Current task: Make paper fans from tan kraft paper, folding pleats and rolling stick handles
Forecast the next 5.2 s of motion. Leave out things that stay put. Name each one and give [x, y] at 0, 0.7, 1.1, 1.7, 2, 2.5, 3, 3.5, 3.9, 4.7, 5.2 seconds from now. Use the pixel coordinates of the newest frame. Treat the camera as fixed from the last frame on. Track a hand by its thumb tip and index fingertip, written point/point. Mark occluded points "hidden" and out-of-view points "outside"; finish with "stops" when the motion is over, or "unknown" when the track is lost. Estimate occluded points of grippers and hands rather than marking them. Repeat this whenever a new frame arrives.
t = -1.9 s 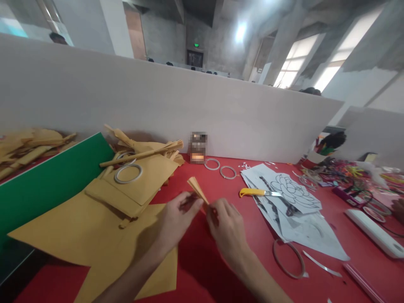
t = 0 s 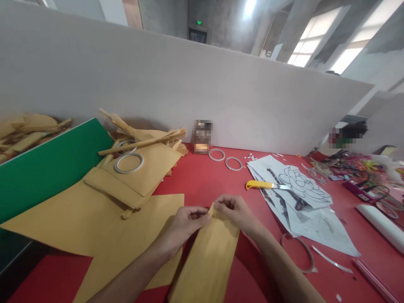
pleated tan kraft paper: [208, 255] [201, 251] [203, 246] [203, 246] [197, 250] [195, 252] [191, 255] [190, 256] [202, 238] [207, 245] [208, 247]
left hand: [213, 216]/[213, 216] [210, 216]/[210, 224] [209, 215]/[207, 226] [209, 218]/[206, 224] [209, 212]/[209, 219] [210, 212]/[208, 217] [209, 209]/[207, 214] [208, 210]/[205, 216] [204, 211]/[203, 215] [202, 213]/[201, 220] [201, 218]/[202, 222]
right hand: [212, 204]/[214, 212] [216, 199]/[218, 207] [219, 197]/[219, 205] [220, 196]/[220, 205] [214, 201]/[213, 208] [212, 201]/[211, 209] [208, 203]/[208, 210] [206, 205]/[207, 210] [221, 194]/[221, 200] [208, 216]/[207, 220] [206, 219]/[206, 224]

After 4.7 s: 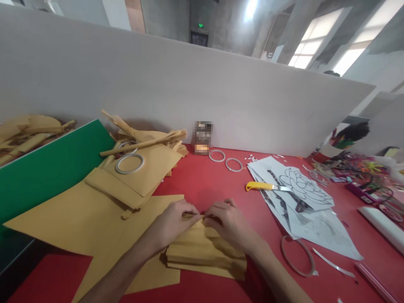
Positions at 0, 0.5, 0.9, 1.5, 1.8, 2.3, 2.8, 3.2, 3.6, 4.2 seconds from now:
pleated tan kraft paper: [206, 246] [207, 248] [206, 246] [204, 242] [203, 245] [198, 244] [195, 241] [192, 239] [189, 241] [188, 241]
left hand: [201, 214]/[201, 221] [200, 219]/[201, 223] [200, 218]/[199, 221] [197, 212]/[198, 215] [199, 215]/[201, 222] [197, 213]/[200, 220] [196, 210]/[198, 216] [197, 209]/[199, 213] [198, 209]/[201, 214] [198, 206]/[199, 211]
right hand: [208, 217]/[207, 221] [206, 220]/[205, 224] [206, 218]/[204, 221] [209, 215]/[208, 219] [208, 217]/[205, 220] [208, 215]/[206, 219] [209, 213]/[209, 216] [209, 210]/[210, 213] [206, 208]/[207, 213] [209, 202]/[209, 210]

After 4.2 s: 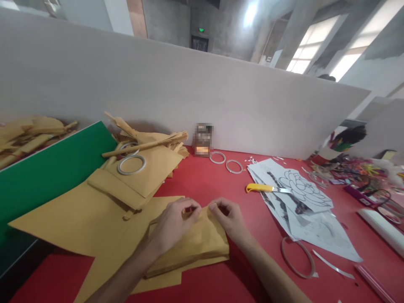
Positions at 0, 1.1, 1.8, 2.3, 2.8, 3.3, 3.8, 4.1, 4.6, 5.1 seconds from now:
pleated tan kraft paper: [189, 242] [219, 239] [220, 237] [221, 240] [220, 241] [219, 242] [218, 244] [213, 239] stops
left hand: [199, 208]/[200, 212] [203, 209]/[202, 213] [206, 209]/[207, 211] [207, 208]/[206, 209] [206, 207]/[206, 207] [203, 205]/[203, 208] [203, 204]/[202, 209] [199, 200]/[199, 205] [198, 200]/[198, 205] [203, 207]/[203, 210]

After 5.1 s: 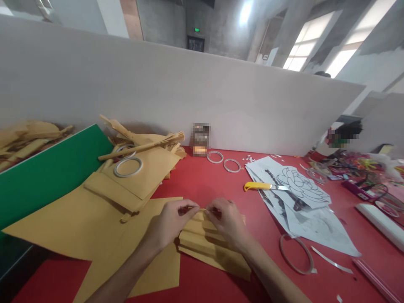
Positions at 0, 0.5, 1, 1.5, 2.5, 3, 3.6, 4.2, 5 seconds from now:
pleated tan kraft paper: [213, 240] [213, 241] [206, 229] [206, 231] [207, 201] [195, 187] [205, 198] [206, 199] [203, 203]
left hand: [200, 207]/[200, 210] [199, 206]/[200, 212] [192, 198]/[192, 203] [194, 205]/[194, 210] [187, 201]/[191, 195] [190, 199]/[195, 190] [195, 213]/[204, 211] [196, 213]/[197, 219] [193, 213]/[189, 221]
right hand: [207, 211]/[206, 215] [204, 209]/[204, 214] [211, 206]/[209, 210] [213, 205]/[210, 210] [209, 203]/[203, 200] [199, 214]/[191, 205] [218, 214]/[214, 214] [216, 215]/[213, 220] [220, 209]/[222, 213]

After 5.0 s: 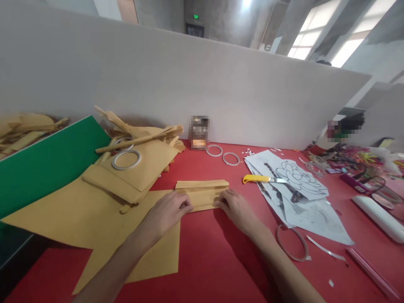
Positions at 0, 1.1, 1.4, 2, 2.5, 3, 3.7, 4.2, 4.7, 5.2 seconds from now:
left hand: [191, 204]/[187, 212] [185, 208]/[199, 211] [187, 209]/[192, 208] [185, 206]/[187, 210] [181, 210]/[183, 211] [183, 210]/[186, 210] [183, 210]/[185, 214] [177, 213]/[180, 219] [182, 217]/[198, 209] [190, 214]/[200, 209]
right hand: [218, 201]/[220, 205] [221, 201]/[223, 206] [213, 203]/[214, 206] [198, 205]/[201, 209] [197, 204]/[201, 209] [198, 202]/[202, 207] [198, 204]/[203, 208] [197, 205]/[203, 208] [198, 204]/[203, 208] [219, 200]/[221, 204]

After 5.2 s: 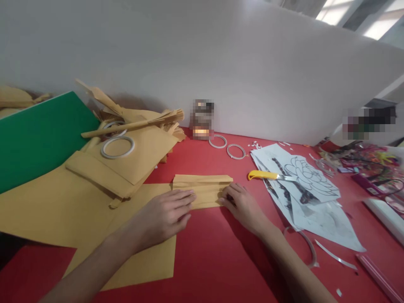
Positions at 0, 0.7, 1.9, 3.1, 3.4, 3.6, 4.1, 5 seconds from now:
pleated tan kraft paper: [202, 191] [202, 189] [202, 190] [202, 193] [202, 194] [202, 193] [197, 191] [190, 209]
left hand: [189, 214]/[199, 207] [209, 225]/[221, 202] [208, 220]/[225, 203] [164, 226]/[187, 213] [156, 228]/[179, 214] [158, 219]/[183, 212] [176, 223]/[188, 219] [212, 271]/[214, 233]
right hand: [221, 198]/[223, 202] [235, 197]/[235, 202] [237, 210]/[227, 204] [225, 226]/[223, 204] [224, 224]/[222, 204] [221, 215]/[217, 205] [199, 215]/[199, 217] [209, 196]/[209, 197]

